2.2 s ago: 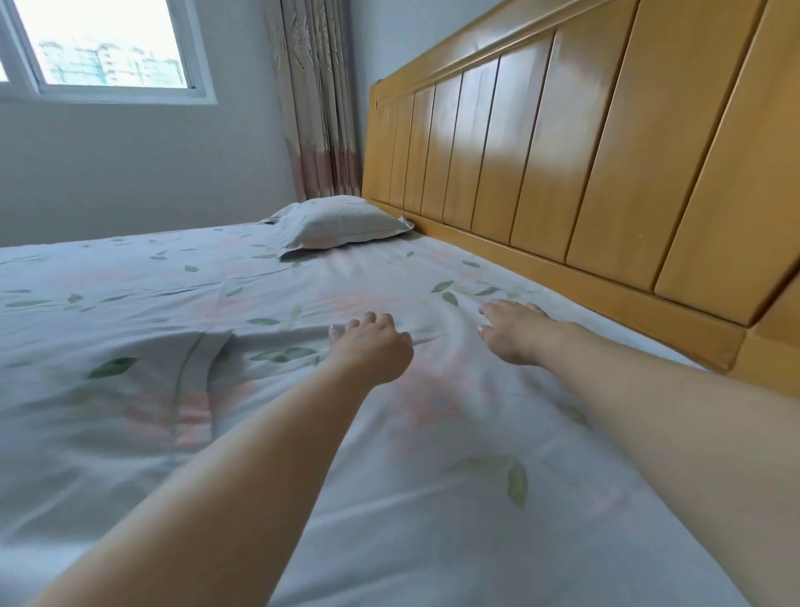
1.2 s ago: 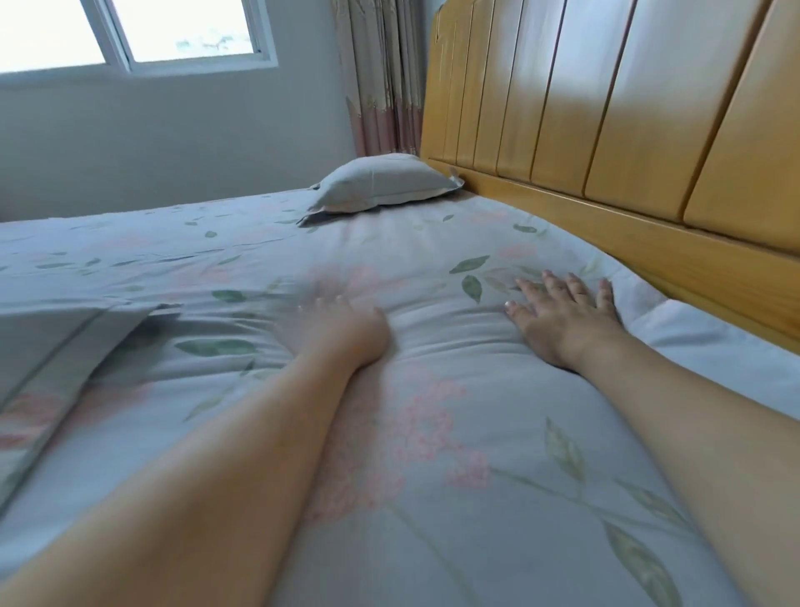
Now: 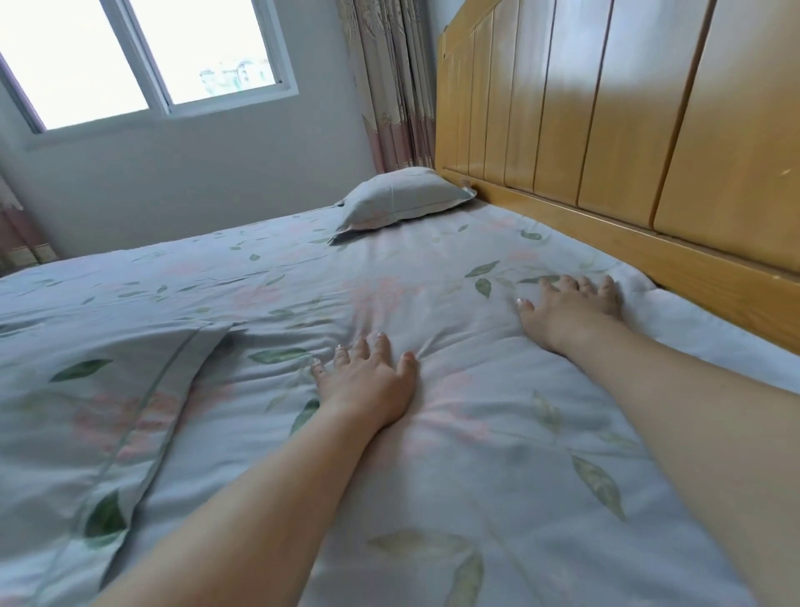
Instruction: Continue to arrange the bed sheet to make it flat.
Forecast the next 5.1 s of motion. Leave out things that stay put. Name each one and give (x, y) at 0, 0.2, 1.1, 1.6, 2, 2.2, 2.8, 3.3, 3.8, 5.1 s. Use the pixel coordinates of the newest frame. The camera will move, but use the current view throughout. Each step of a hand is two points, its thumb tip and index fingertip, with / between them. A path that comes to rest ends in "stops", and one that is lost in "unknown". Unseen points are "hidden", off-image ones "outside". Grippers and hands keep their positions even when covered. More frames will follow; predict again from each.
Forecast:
floral pillow: (81, 432) (81, 432) outside outside outside outside (458, 287) (478, 316) (476, 313) (436, 303)
floral bed sheet: (412, 344) (58, 245) (58, 245) (58, 245) (58, 245) (58, 245) (58, 245) (58, 245) (58, 245) (151, 278)
left hand: (408, 350)/(380, 328) (338, 346)/(318, 316) (14, 553)/outside outside outside outside (428, 380)/(460, 353) (430, 427)/(436, 303) (314, 486)/(320, 493) (231, 345)/(227, 331)
right hand: (524, 297)/(551, 280) (459, 312)/(482, 291) (125, 402)/(48, 348) outside outside outside (619, 363)/(592, 356) (633, 388)/(617, 353) (536, 338)/(517, 309) (261, 344)/(286, 330)

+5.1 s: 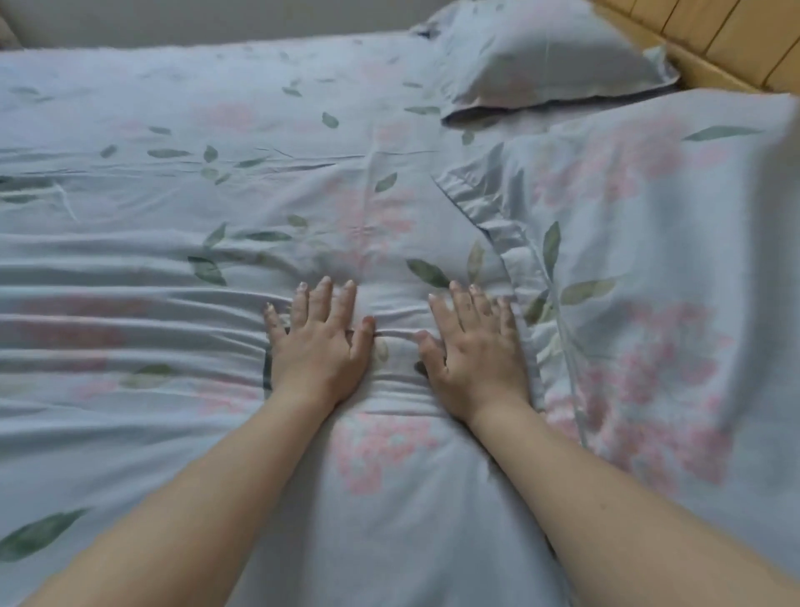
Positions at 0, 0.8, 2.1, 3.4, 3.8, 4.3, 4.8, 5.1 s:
floral bed sheet: (300, 250) (317, 201) (235, 262) (235, 284) (79, 329) outside outside outside
left hand: (367, 314)/(348, 279) (350, 316)/(346, 288) (289, 296)/(292, 267) (291, 315)/(291, 276) (237, 430)/(252, 375) (148, 604)/(186, 511) outside outside
right hand: (422, 333)/(434, 296) (426, 334)/(433, 299) (348, 321)/(366, 290) (345, 327)/(369, 294) (288, 467)/(343, 414) outside/(293, 554) outside outside

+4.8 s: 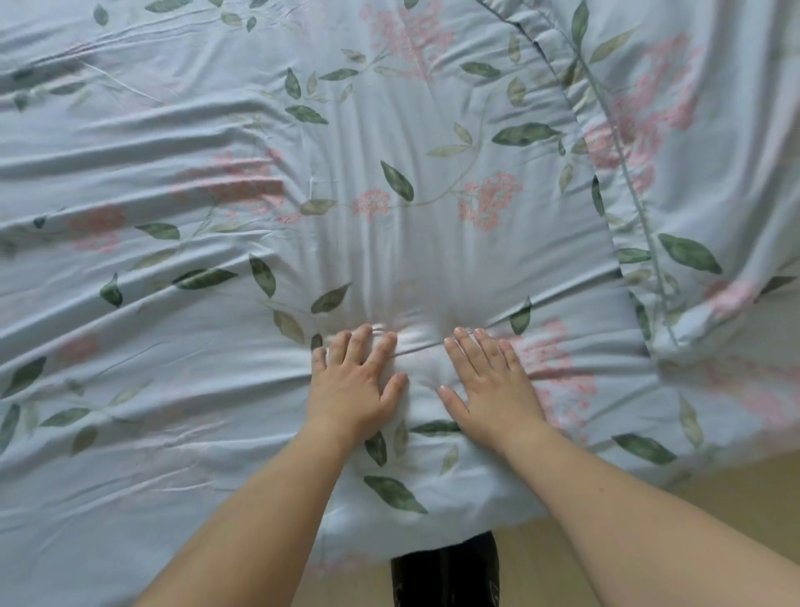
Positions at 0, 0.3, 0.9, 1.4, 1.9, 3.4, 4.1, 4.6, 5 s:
floral bed sheet: (350, 225) (333, 251) (267, 300) (276, 286) (355, 289) (67, 397) (18, 383) (73, 367) (110, 346)
left hand: (403, 370)/(392, 329) (392, 513)/(387, 444) (266, 564)/(281, 557) (298, 578)/(304, 572) (428, 519)/(420, 532) (27, 604)/(51, 595) outside (92, 601)/(114, 595) (122, 587)/(172, 551)
right hand: (445, 387)/(456, 347) (463, 471)/(463, 413) (452, 534)/(447, 521) (443, 555)/(452, 556) (564, 495)/(545, 499) (149, 586)/outside outside outside (273, 569)/(263, 578)

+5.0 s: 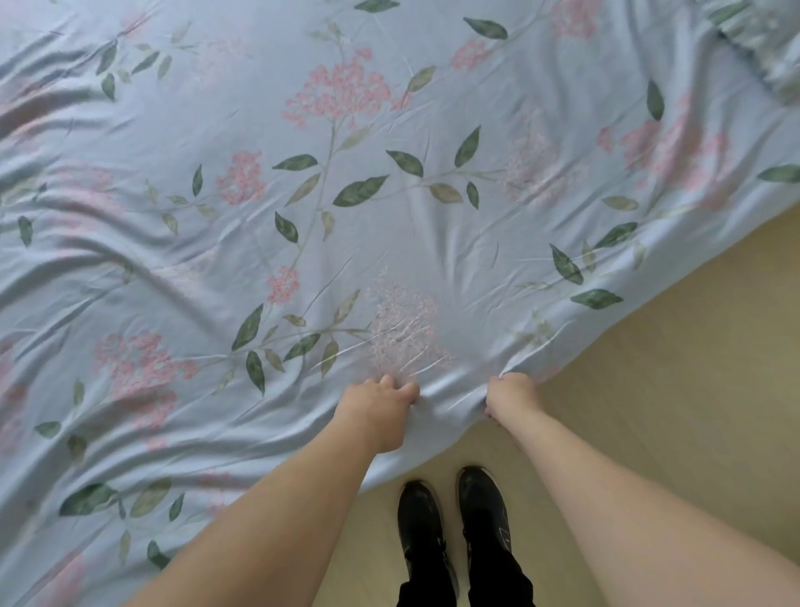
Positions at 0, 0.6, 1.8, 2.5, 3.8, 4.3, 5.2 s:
floral bed sheet: (325, 213) (249, 253) (140, 362) (90, 417) (153, 169) stops
left hand: (392, 412)/(411, 385) (253, 515)/(265, 482) outside outside outside unknown
right hand: (493, 378)/(485, 392) (350, 485)/(346, 488) outside outside outside unknown

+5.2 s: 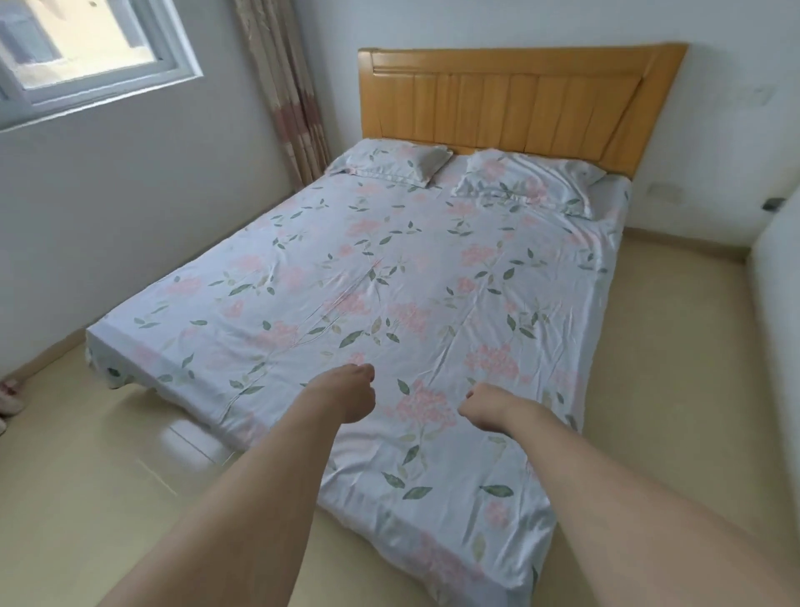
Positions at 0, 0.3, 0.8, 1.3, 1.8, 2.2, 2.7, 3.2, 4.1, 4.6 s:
floral bed sheet: (381, 307) (381, 307) (381, 307) (425, 347) (411, 347) (402, 347) (398, 350) (393, 345) (407, 357) (394, 345)
left hand: (368, 381)/(369, 370) (322, 399)/(326, 394) (365, 459)/(371, 437) (367, 469)/(373, 447) (352, 515)/(358, 483) (338, 508)/(343, 497) (326, 505)/(330, 505) (372, 533)/(372, 518) outside (395, 539)/(396, 524)
right hand: (468, 409)/(465, 419) (411, 434)/(419, 429) (403, 469)/(417, 452) (401, 476)/(415, 458) (374, 506)/(394, 488) (363, 533)/(368, 528) (369, 539)/(365, 546) (463, 541)/(471, 532) (548, 600)/outside (469, 544)/(475, 529)

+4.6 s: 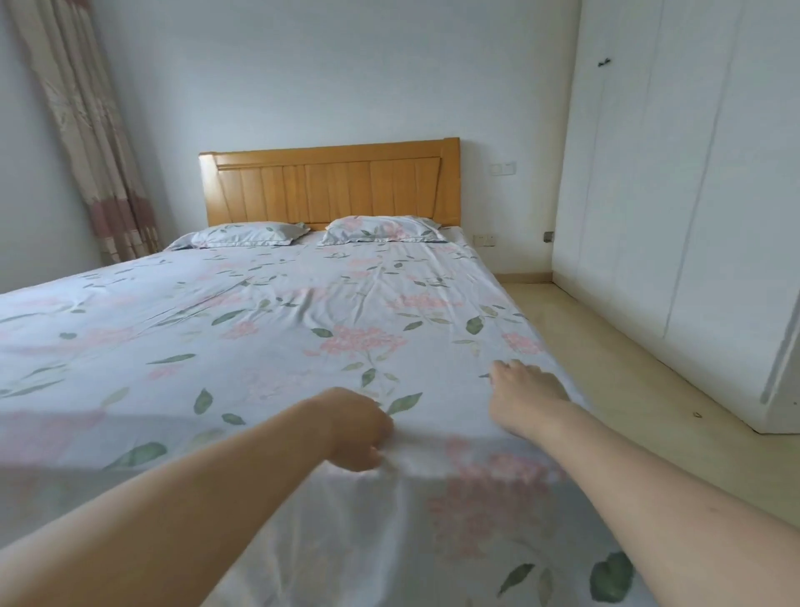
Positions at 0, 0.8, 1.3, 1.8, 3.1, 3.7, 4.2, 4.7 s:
floral bed sheet: (288, 344) (197, 348) (171, 359) (145, 344) (188, 302) (196, 318) (155, 329) (95, 339)
left hand: (382, 452)/(374, 438) (78, 453)/(77, 454) (61, 471)/(74, 470) (36, 404)/(41, 407) (160, 314)/(167, 309) (134, 327)/(142, 324) (87, 344)/(95, 342) (14, 382)/(34, 367)
right hand: (501, 388)/(496, 379) (185, 457)/(207, 457) (180, 476)/(197, 477) (123, 407)/(145, 383) (176, 349)/(201, 333) (168, 349)/(201, 347) (145, 357)/(188, 342) (78, 371)/(132, 356)

